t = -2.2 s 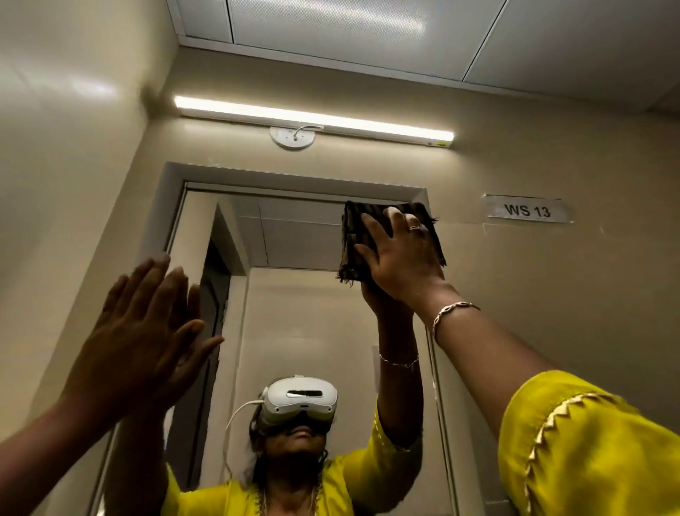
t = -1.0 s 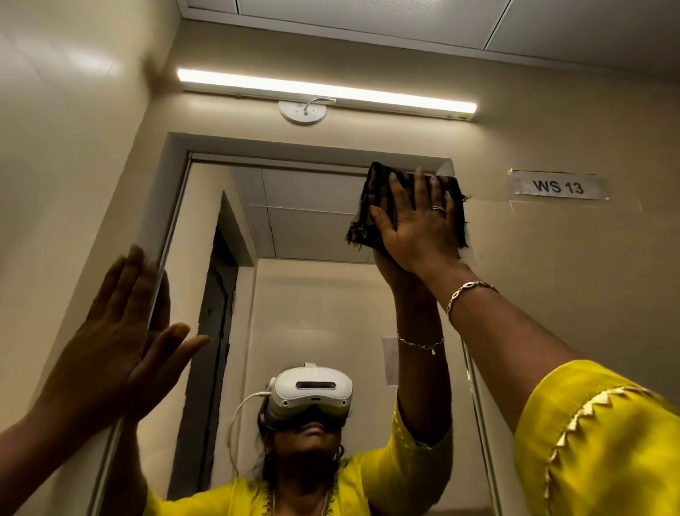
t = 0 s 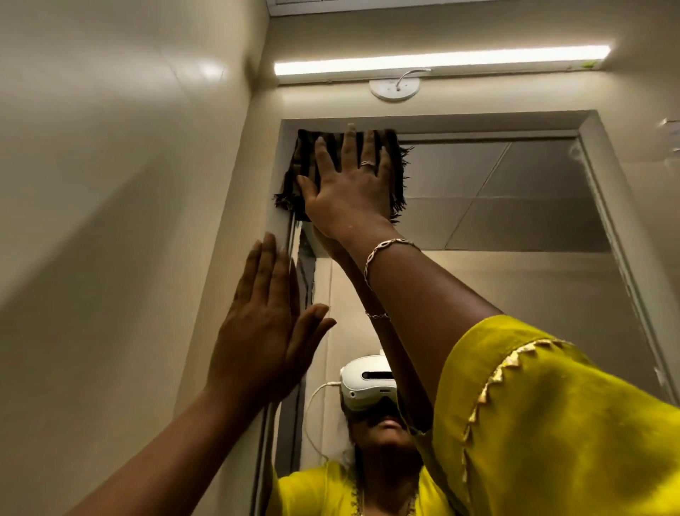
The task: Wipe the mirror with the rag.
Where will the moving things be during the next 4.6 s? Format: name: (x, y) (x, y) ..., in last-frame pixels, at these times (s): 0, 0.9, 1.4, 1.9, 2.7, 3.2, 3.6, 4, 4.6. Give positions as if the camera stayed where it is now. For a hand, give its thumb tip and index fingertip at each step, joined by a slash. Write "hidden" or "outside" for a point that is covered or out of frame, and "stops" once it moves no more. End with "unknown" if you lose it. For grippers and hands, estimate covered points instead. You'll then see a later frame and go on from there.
dark checkered rag: (344, 176) (401, 190) (545, 181) (529, 196) (352, 197) (361, 214) (454, 225) (557, 223) (494, 253)
right hand: (303, 174)/(321, 133) (361, 193)/(368, 147) (503, 181)/(511, 135) (487, 193)/(512, 149) (303, 194)/(326, 151) (319, 218)/(330, 167) (412, 232)/(421, 181) (517, 230)/(522, 178) (447, 245)/(480, 198)

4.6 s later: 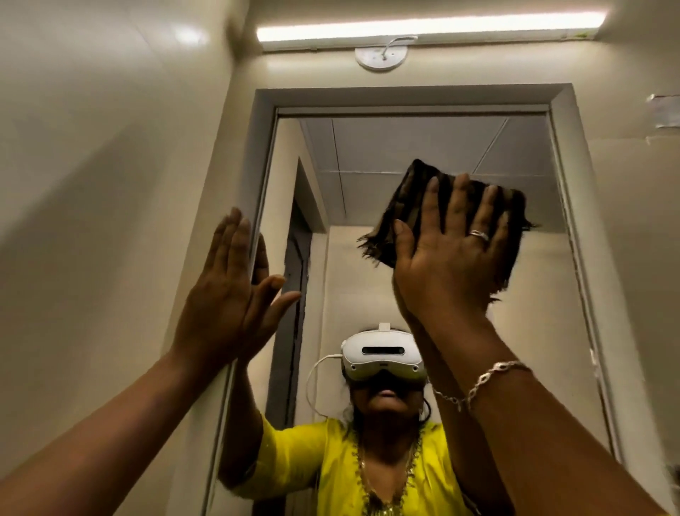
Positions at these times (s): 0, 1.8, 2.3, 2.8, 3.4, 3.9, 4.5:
dark checkered rag: (448, 227) (510, 243) (525, 256) (374, 255) (296, 258) (360, 278) (516, 280)
right hand: (403, 217)/(439, 172) (467, 251)/(481, 197) (476, 255)/(509, 207) (325, 257)/(358, 205) (242, 268)/(259, 208) (314, 295)/(326, 235) (474, 288)/(483, 231)

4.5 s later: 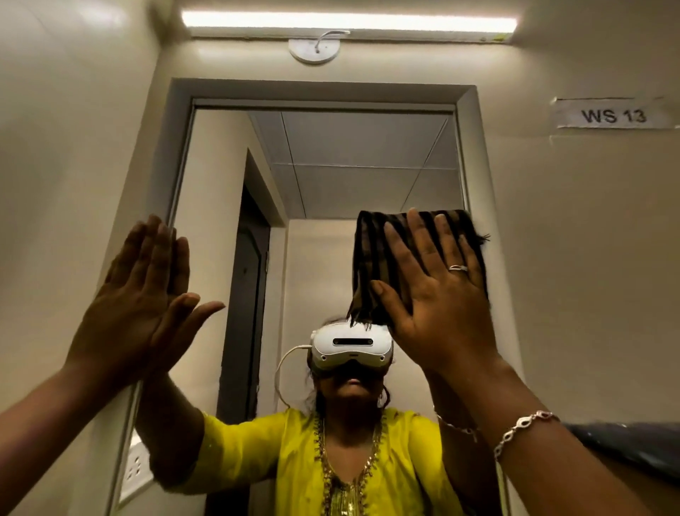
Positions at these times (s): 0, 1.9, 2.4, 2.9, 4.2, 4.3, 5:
dark checkered rag: (419, 268) (329, 315) (439, 318) (383, 352) (283, 372) (314, 374) (441, 398)
left hand: (207, 305)/(170, 237) (176, 307)/(143, 251) unknown
right hand: (380, 277)/(392, 223) (291, 328)/(305, 271) (407, 325)/(422, 270) (336, 356)/(370, 301) (240, 402)/(255, 330) (270, 403)/(283, 331) (394, 398)/(436, 345)

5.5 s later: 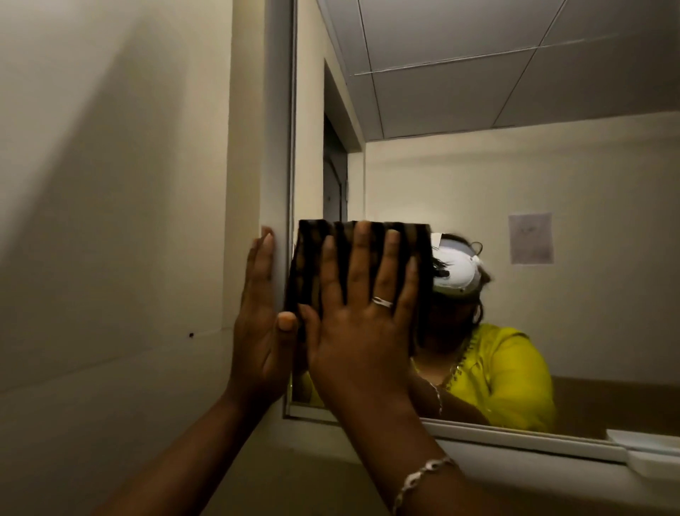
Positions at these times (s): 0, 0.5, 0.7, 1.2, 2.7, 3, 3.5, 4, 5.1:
dark checkered rag: (361, 289) (345, 296) (379, 305) (566, 322) (352, 342) (357, 347) (455, 363) (624, 372) (471, 393)
left hand: (291, 298)/(268, 236) (296, 302)/(268, 239) (304, 300)/(267, 238) (307, 307)/(269, 240) (298, 314)/(270, 256) (301, 313)/(268, 254) (312, 307)/(268, 256) (316, 306)/(274, 260) (334, 314)/(276, 258)
right hand: (310, 299)/(341, 237) (308, 321)/(322, 256) (340, 329)/(355, 264) (508, 341)/(531, 270) (298, 365)/(328, 296) (322, 383)/(324, 314) (466, 398)/(411, 362) (645, 412)/(610, 386) (463, 409)/(468, 395)

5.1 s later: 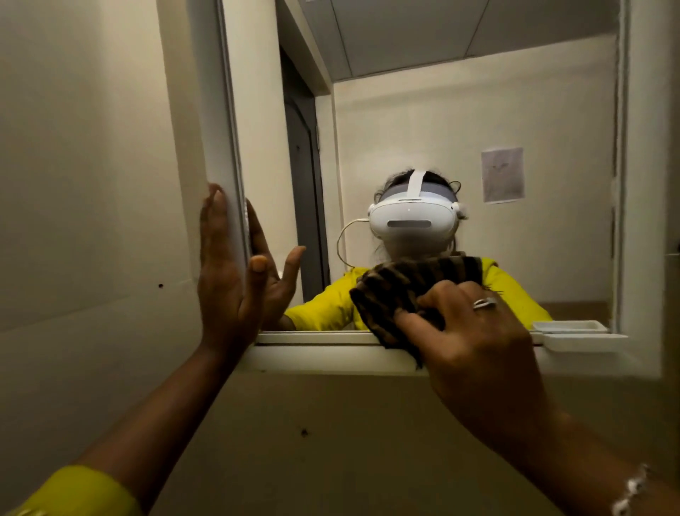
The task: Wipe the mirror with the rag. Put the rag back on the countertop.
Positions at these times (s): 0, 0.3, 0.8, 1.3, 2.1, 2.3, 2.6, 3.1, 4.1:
dark checkered rag: (416, 303) (319, 301) (285, 313) (272, 384) (401, 394) (574, 413) outside outside outside
left hand: (285, 243)/(228, 199) (253, 248)/(221, 193) (236, 241)/(218, 196) (200, 222)/(244, 238) (404, 333)/(419, 308) (556, 357)/(523, 315) outside outside outside
right hand: (409, 317)/(414, 306) (311, 318)/(313, 309) (260, 348)/(262, 336) (282, 323)/(261, 329) (460, 360)/(439, 339) (643, 361)/(623, 353) outside outside outside

